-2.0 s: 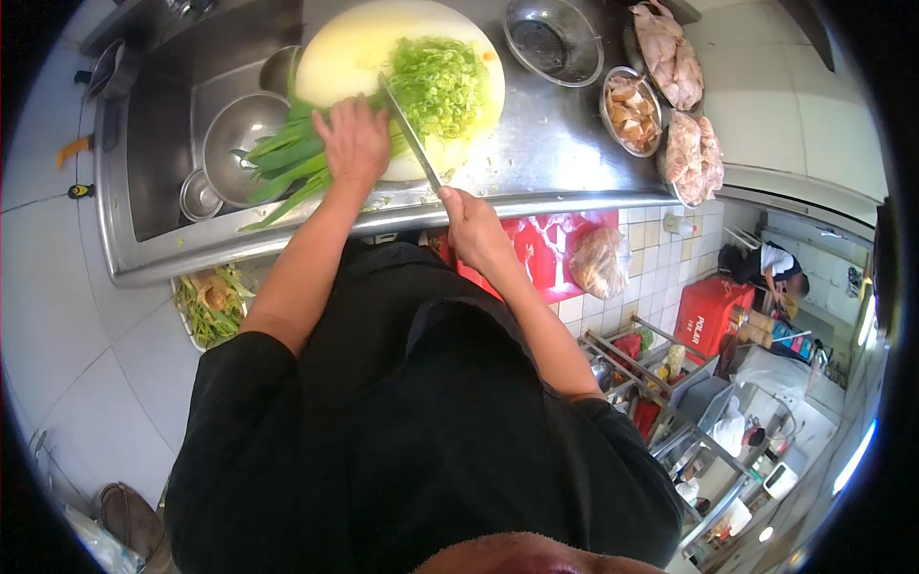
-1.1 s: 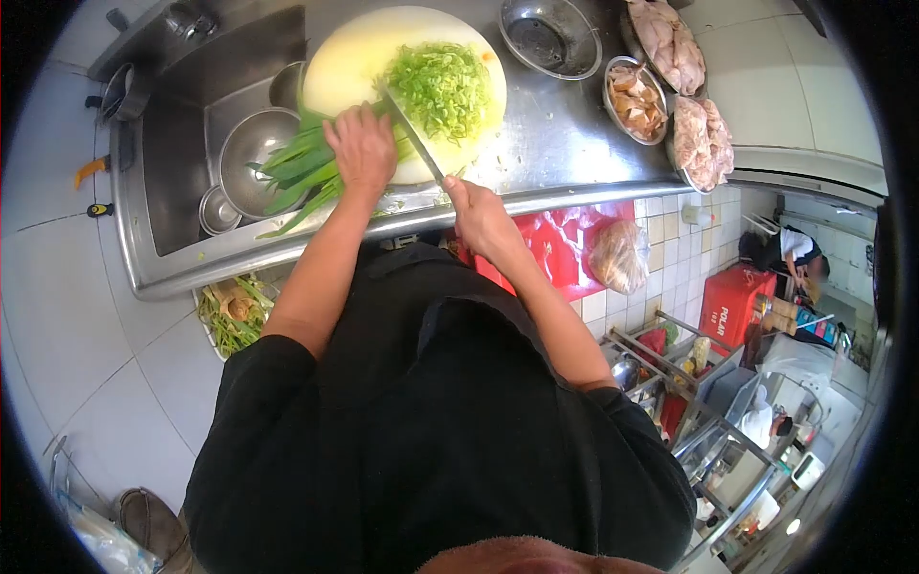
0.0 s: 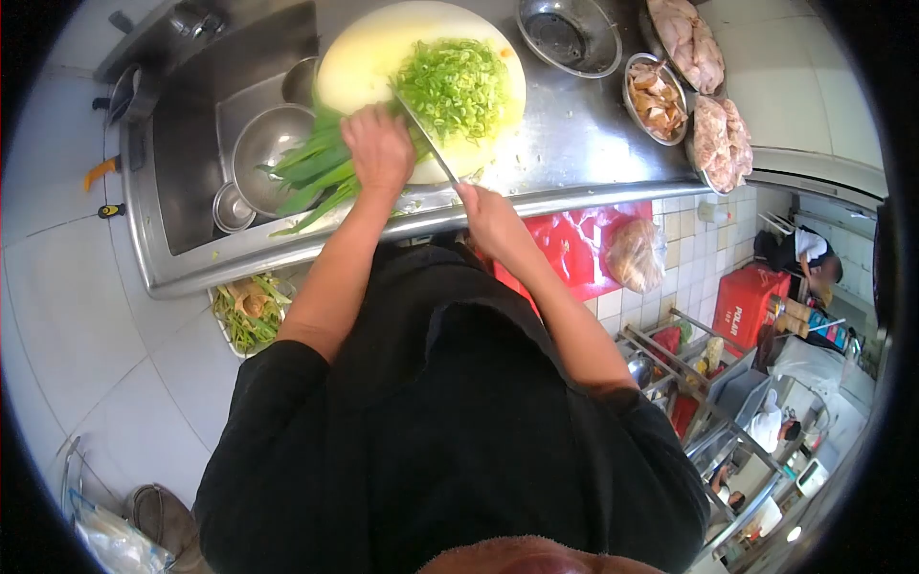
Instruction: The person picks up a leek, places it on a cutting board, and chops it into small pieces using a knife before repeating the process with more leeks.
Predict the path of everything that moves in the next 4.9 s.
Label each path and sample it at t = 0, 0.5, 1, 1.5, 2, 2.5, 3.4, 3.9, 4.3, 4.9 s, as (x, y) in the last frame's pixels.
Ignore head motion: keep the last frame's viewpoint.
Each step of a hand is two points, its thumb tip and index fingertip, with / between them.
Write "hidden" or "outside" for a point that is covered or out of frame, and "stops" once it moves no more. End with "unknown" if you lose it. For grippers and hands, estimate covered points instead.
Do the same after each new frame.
cleaver with wooden handle: (432, 148) (439, 127) (461, 58) (448, 68) (448, 68) (448, 68) (448, 68) (448, 68) (448, 67) (457, 135)
bunch of green leeks: (327, 158) (330, 158) (328, 160) (331, 162) (344, 155) (349, 147) (344, 162) (351, 163) (348, 169) (344, 168)
left hand: (400, 117)/(380, 102) (399, 118)/(381, 104) (401, 119)/(381, 104) (393, 108)/(369, 93) (376, 165)/(373, 128) (373, 171)/(358, 119) (405, 125)/(398, 120) (412, 139)/(410, 129) (414, 139)/(416, 127) (420, 139)/(419, 127)
right hand: (459, 181)/(462, 203) (472, 143)/(477, 177) (481, 93)/(490, 88) (404, 175)/(378, 102) (411, 166)/(404, 114) (414, 148)/(401, 124) (412, 150)/(398, 120) (433, 141)/(431, 101) (492, 108)/(498, 91) (474, 187)/(474, 168)

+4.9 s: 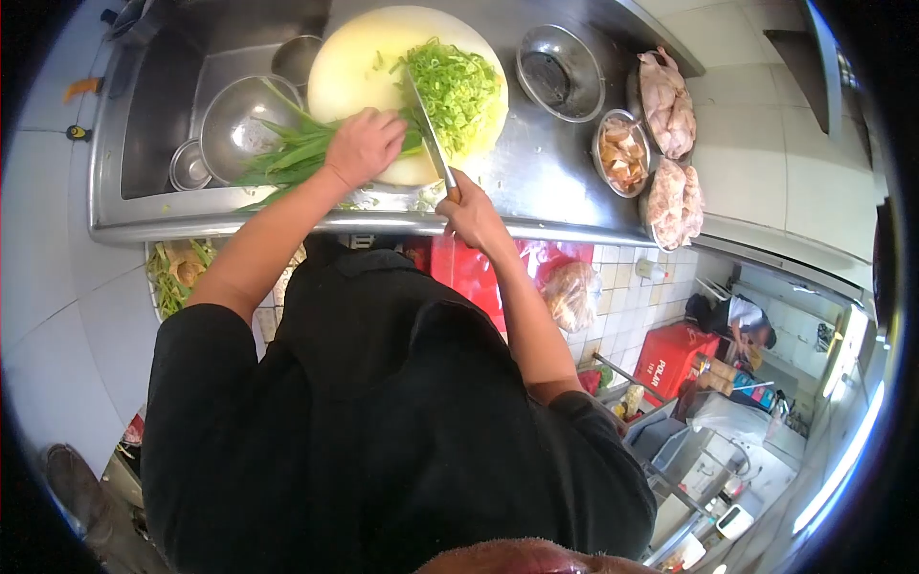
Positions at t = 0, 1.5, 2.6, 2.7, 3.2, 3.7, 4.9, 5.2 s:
cleaver with wooden handle: (434, 143) (421, 131) (417, 140) (419, 138) (431, 148) (412, 129) (425, 159) (412, 137)
left hand: (399, 139)/(402, 127) (398, 140)/(400, 125) (396, 138)/(397, 126) (397, 137)/(398, 125) (391, 134)/(392, 125) (391, 133)/(392, 124) (381, 132)/(383, 123) (383, 133)/(385, 124)
right hand: (439, 196)/(441, 178) (444, 163)/(440, 177) (439, 175)/(436, 186) (444, 175)/(441, 187) (464, 186)/(456, 206) (436, 158)/(434, 174) (454, 197)/(450, 208) (436, 170)/(435, 178)

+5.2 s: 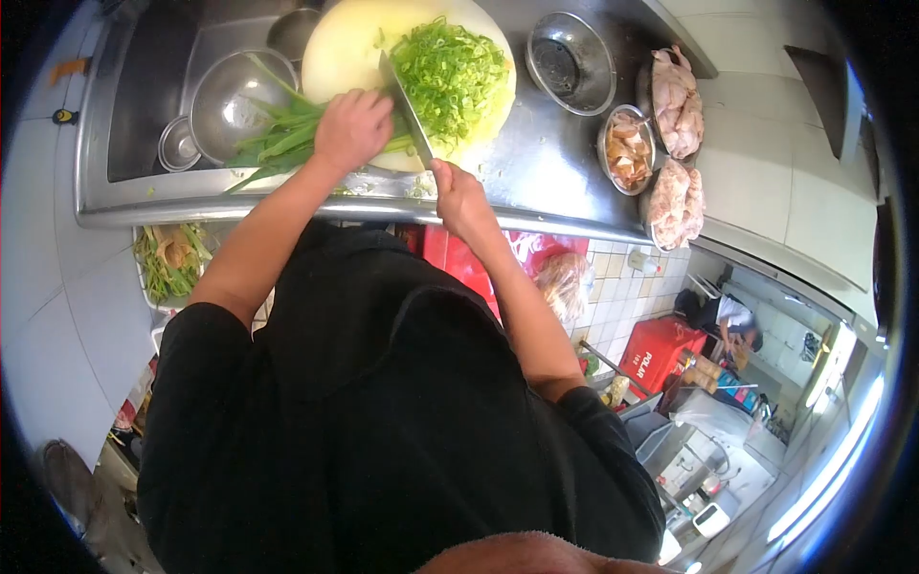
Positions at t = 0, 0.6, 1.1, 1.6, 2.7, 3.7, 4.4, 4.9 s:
cleaver with wooden handle: (412, 123) (418, 124) (417, 133) (408, 136) (405, 132) (439, 62) stops
left hand: (381, 116)/(384, 107) (379, 115)/(383, 107) (379, 116)/(382, 107) (373, 120)/(379, 108) (372, 117)/(375, 108) (369, 110)/(371, 101) (338, 137)/(346, 84) (368, 133)/(368, 96)
right hand: (436, 160)/(435, 167) (446, 161)/(442, 183) (444, 174)/(438, 193) (429, 179)/(426, 184) (431, 170)/(427, 183) (375, 160)/(373, 89) (380, 132)/(380, 96) (384, 141)/(383, 93)

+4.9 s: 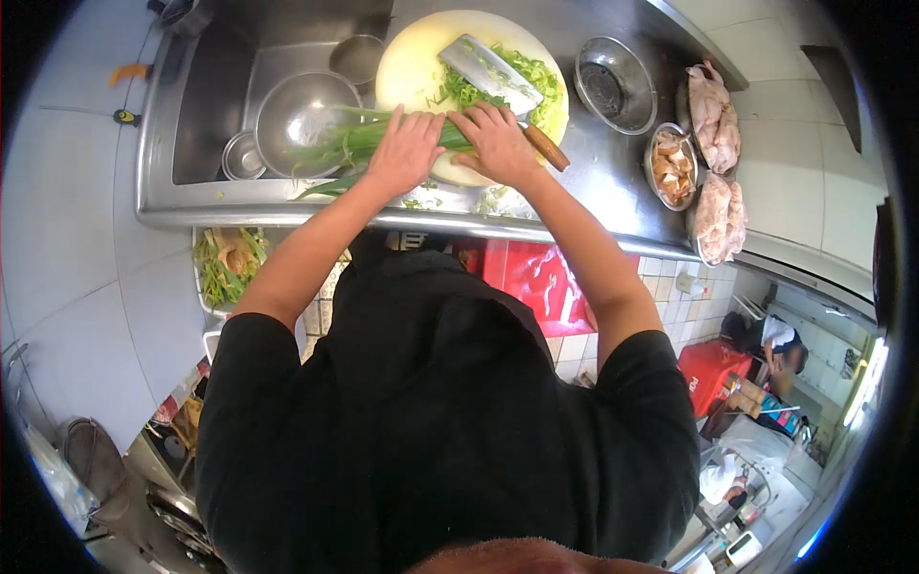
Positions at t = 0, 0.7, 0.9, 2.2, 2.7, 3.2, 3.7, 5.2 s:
cleaver with wooden handle: (500, 88) (502, 81) (502, 85) (495, 164) (495, 161) (491, 165) (480, 154) (478, 166)
left hand: (440, 150)/(439, 116) (450, 153)/(450, 139) (451, 153)/(452, 138) (452, 151)/(465, 135) (450, 152)/(461, 135) (449, 152)/(460, 133) (450, 154)/(460, 136) (446, 149)/(451, 133)
right hand: (455, 157)/(453, 114) (507, 147)/(511, 115) (526, 150)/(525, 131) (526, 202)/(518, 212) (523, 199)/(516, 208) (520, 201)/(515, 210) (504, 188)/(501, 199) (501, 197)/(498, 207)

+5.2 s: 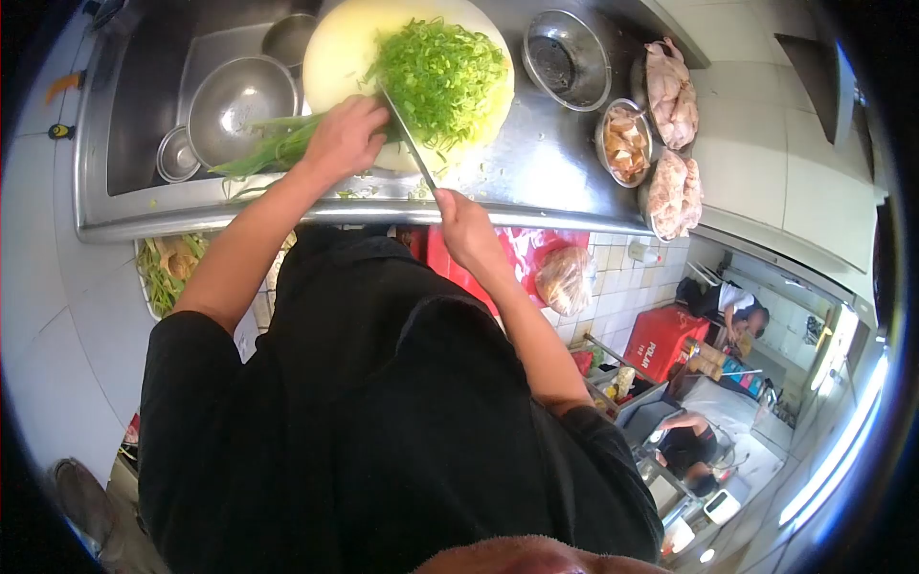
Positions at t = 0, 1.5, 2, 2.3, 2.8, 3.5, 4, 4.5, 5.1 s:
cleaver with wooden handle: (414, 152) (409, 155) (403, 156) (406, 137) (399, 152) (395, 147) (393, 159) (435, 88) (452, 61)
left hand: (378, 136)/(383, 118) (367, 140)/(370, 119) (368, 140)/(368, 119) (367, 140)/(367, 121) (360, 138)/(359, 120) (359, 141)/(360, 121) (358, 140)/(358, 122) (357, 139)/(357, 124) (382, 132)/(381, 120)
right hand: (438, 186)/(437, 195) (435, 185)/(432, 198) (429, 197)/(429, 207) (435, 169)/(433, 185) (424, 189)/(422, 196) (426, 190)/(426, 205) (421, 195)/(424, 209) (469, 121)/(466, 139) (462, 103)/(477, 79)

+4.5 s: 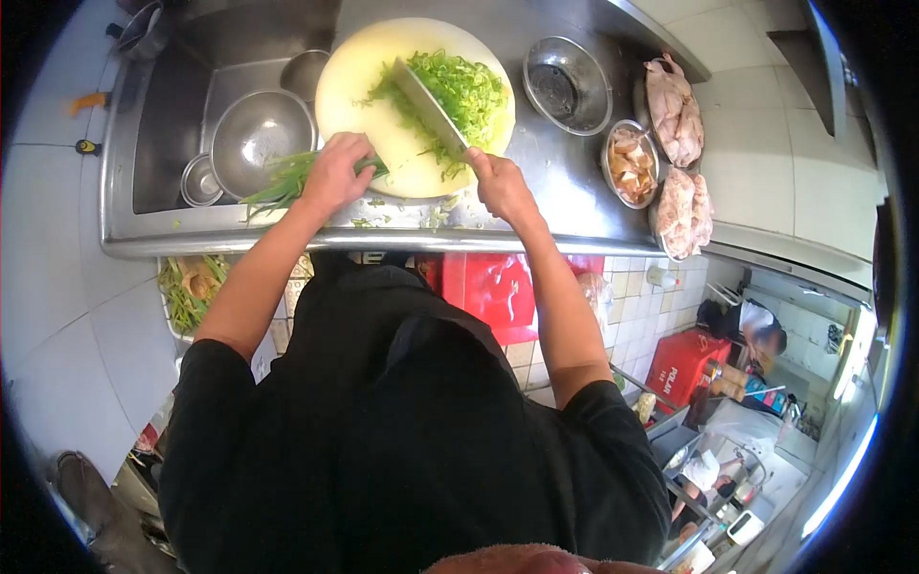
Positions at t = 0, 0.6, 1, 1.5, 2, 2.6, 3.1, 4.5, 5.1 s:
cleaver with wooden handle: (438, 119) (453, 93) (444, 94) (444, 94) (444, 94) (452, 89) (427, 174) (417, 185) (417, 178)
bunch of green leeks: (306, 175) (318, 172) (316, 173) (313, 172) (318, 168) (327, 167) (326, 174) (324, 179) (321, 180)
left hand: (367, 170)/(367, 155) (391, 163)/(389, 151) (389, 143)/(368, 107) (376, 168)/(371, 126) (382, 164)/(378, 153) (382, 166)/(385, 156) (385, 175)/(392, 162) stops
right hand: (470, 149)/(470, 167) (463, 133)/(478, 109) (365, 184)/(367, 129) (378, 174)/(382, 133) (382, 175)/(382, 132) (489, 132)/(489, 111) (446, 239)/(447, 210) (446, 223)/(446, 225) (445, 213)/(443, 222)

